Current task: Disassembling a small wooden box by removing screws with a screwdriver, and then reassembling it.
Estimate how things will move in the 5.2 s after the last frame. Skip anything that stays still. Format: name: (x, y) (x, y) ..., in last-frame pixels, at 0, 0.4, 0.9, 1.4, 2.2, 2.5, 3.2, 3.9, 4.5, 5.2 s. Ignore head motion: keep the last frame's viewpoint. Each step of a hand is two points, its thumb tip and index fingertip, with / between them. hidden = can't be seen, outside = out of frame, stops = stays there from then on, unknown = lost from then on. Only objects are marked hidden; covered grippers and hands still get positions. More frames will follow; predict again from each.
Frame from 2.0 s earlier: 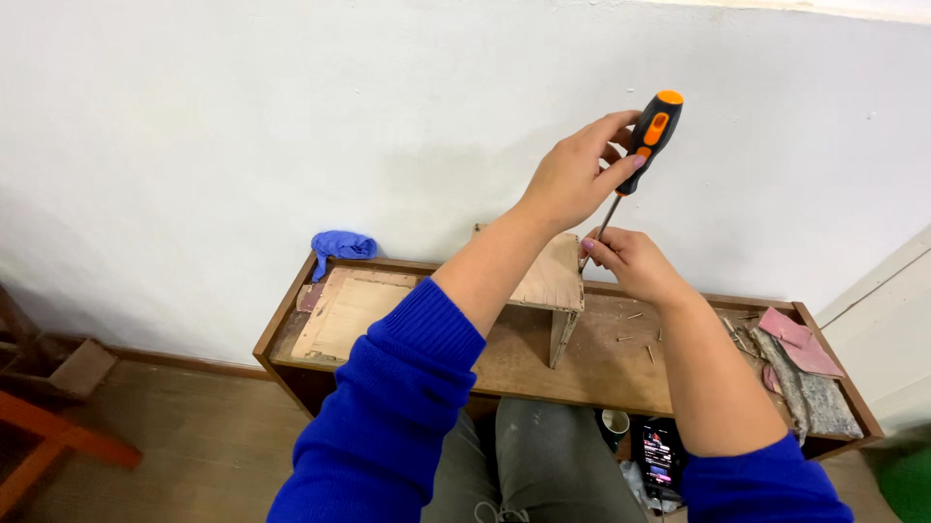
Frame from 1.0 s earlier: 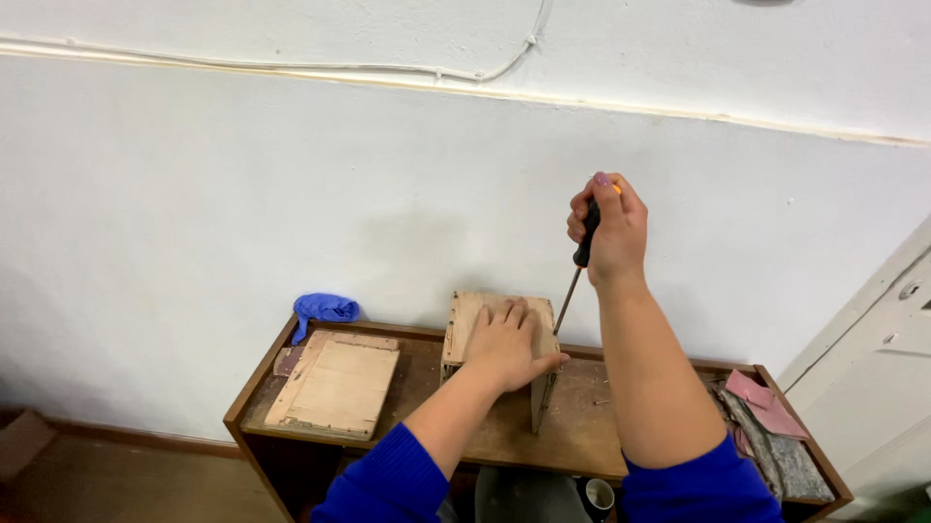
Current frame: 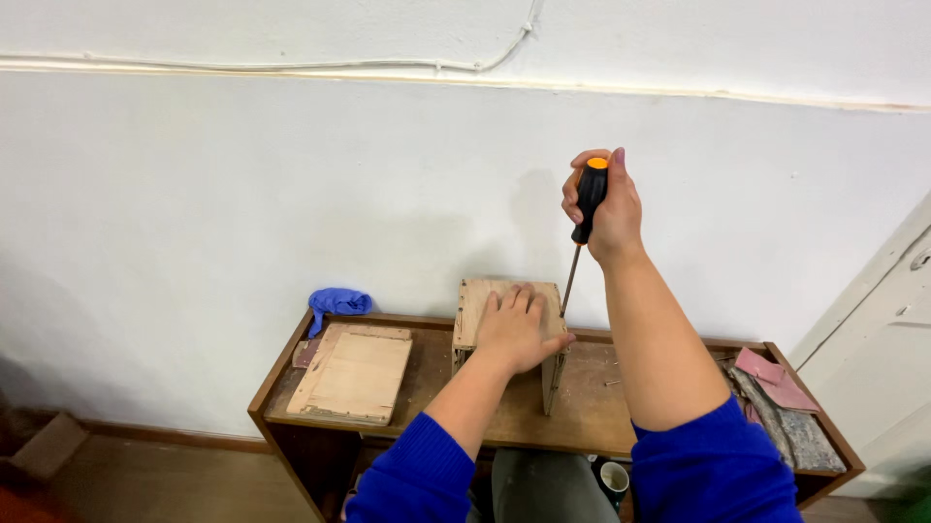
black and orange screwdriver: (583, 230) (584, 218) (588, 218) (598, 213) (589, 215) (584, 214) (582, 214) (587, 219) stops
right hand: (626, 147)/(577, 163) (619, 147)/(576, 162) (610, 161)/(601, 159) (621, 165)/(613, 172) (603, 172)/(597, 177) (614, 172)/(583, 183) (587, 167)/(595, 159) (612, 145)/(583, 158) (601, 150)/(599, 168) (621, 155)/(602, 166)

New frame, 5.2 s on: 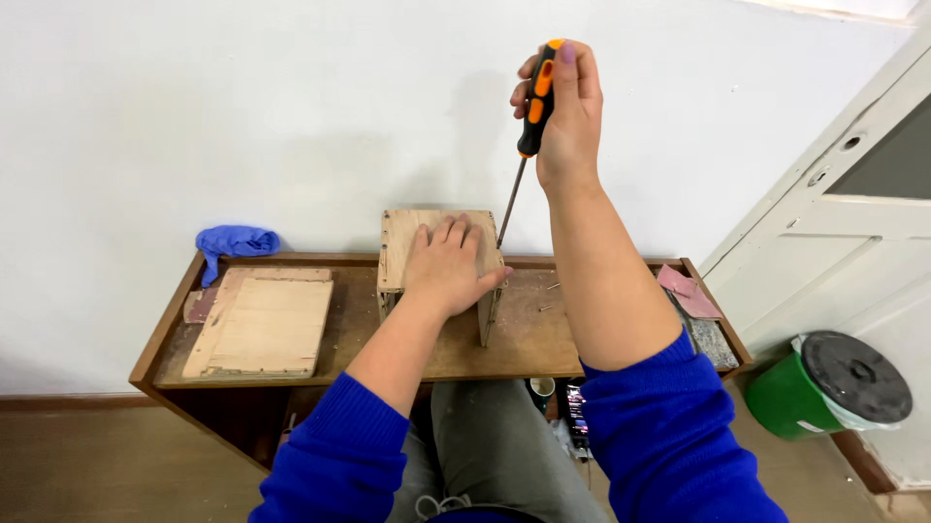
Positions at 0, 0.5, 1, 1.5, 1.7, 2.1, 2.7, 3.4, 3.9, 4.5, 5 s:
black and orange screwdriver: (531, 137) (531, 136) (536, 134) (530, 135) (532, 129) (528, 133) (524, 141) (538, 241) (567, 220) (555, 161) (431, 144)
left hand: (512, 268)/(476, 227) (512, 272)/(480, 233) (510, 272)/(480, 232) (509, 273)/(475, 231) (510, 273)/(474, 230) (508, 274)/(473, 229) (506, 275)/(476, 237) (492, 269)/(476, 238) (481, 267)/(470, 242) (408, 272)/(386, 255) (408, 275)/(389, 254)
right hand: (568, 45)/(544, 62) (582, 55)/(528, 54) (535, 69)/(559, 69) (568, 74)/(522, 73) (539, 80)/(548, 79) (541, 79)/(549, 78) (571, 84)/(519, 77) (495, 257)/(518, 250) (539, 234)/(551, 228) (525, 162)/(553, 147) (437, 99)/(435, 92)

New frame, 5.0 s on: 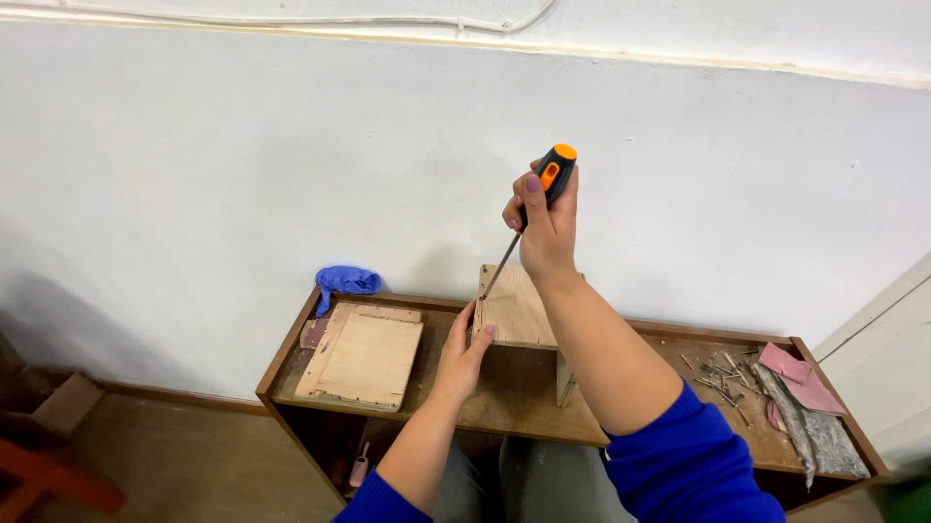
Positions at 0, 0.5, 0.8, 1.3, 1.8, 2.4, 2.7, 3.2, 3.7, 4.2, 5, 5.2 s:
black and orange screwdriver: (527, 212) (515, 219) (493, 204) (493, 206) (501, 206) (493, 205) (491, 204) (485, 208) (480, 207) (457, 184) (454, 366) (453, 368)
left hand: (493, 324)/(475, 303) (492, 325)/(475, 304) (491, 324)/(474, 302) (491, 324)/(478, 299) (454, 245)/(448, 208) (508, 175)/(499, 127) (518, 162)/(498, 123) (508, 175)/(499, 133) (508, 182)/(488, 132) (469, 149)/(453, 112) (476, 364)/(487, 337) (474, 366)/(489, 333)
right hand: (536, 175)/(534, 169) (523, 173)/(503, 182) (499, 158)/(486, 163) (518, 132)/(485, 156) (535, 144)/(488, 146) (505, 180)/(482, 165) (497, 192)/(493, 181) (496, 202)/(475, 195) (467, 234)/(479, 190) (482, 284)/(488, 283) (485, 307)/(486, 298) (480, 308)/(483, 295)

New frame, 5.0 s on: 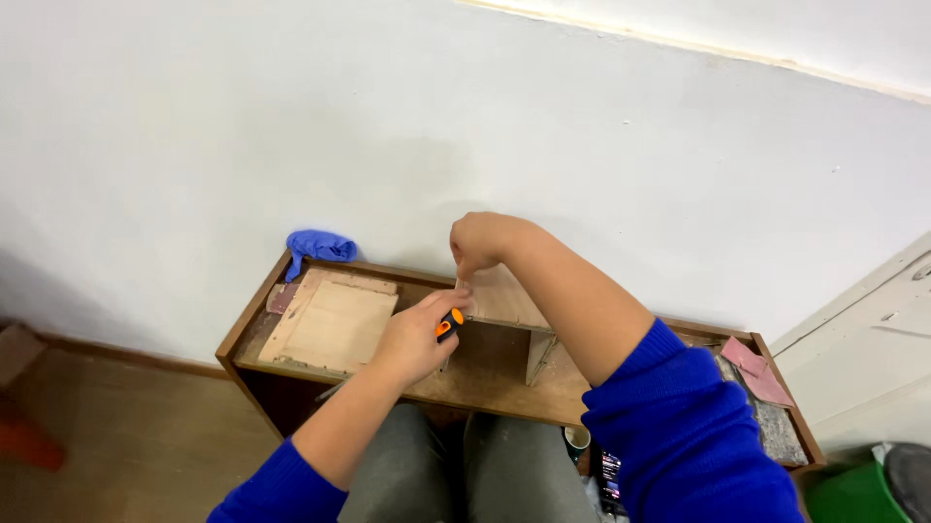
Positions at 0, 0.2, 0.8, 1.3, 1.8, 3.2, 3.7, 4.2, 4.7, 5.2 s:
black and orange screwdriver: (429, 337) (428, 339) (425, 339) (424, 339) (416, 345) (435, 344) (426, 222) (487, 156) (490, 158) (505, 161)
left hand: (451, 337)/(465, 310) (449, 338)/(468, 307) (444, 337)/(468, 303) (444, 338)/(467, 306) (442, 337)/(469, 305) (448, 345)/(474, 306) (436, 212)/(445, 170) (519, 133)/(516, 82) (520, 146)/(524, 86) (489, 152)/(483, 103)
right hand: (465, 280)/(467, 271) (459, 280)/(464, 267) (464, 281)/(465, 268) (462, 271)/(464, 265) (462, 280)/(459, 271) (634, 352)/(633, 349) (609, 304)/(608, 301) (461, 221)/(474, 232) (457, 217)/(469, 235) (466, 207)/(468, 226)

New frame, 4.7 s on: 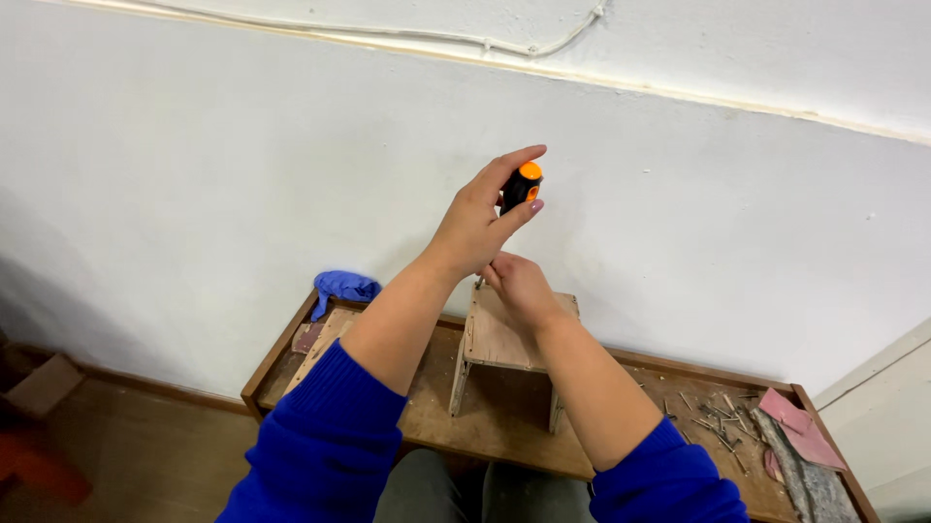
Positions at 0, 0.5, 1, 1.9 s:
black and orange screwdriver: (509, 211) (525, 212) (494, 210) (483, 191)
left hand: (538, 203)/(541, 148) (508, 208)/(502, 162) (525, 181)/(498, 160) (496, 159)/(492, 131)
right hand: (478, 265)/(490, 283) (487, 255)/(488, 274) (469, 228)/(482, 178) (494, 178)/(475, 168)

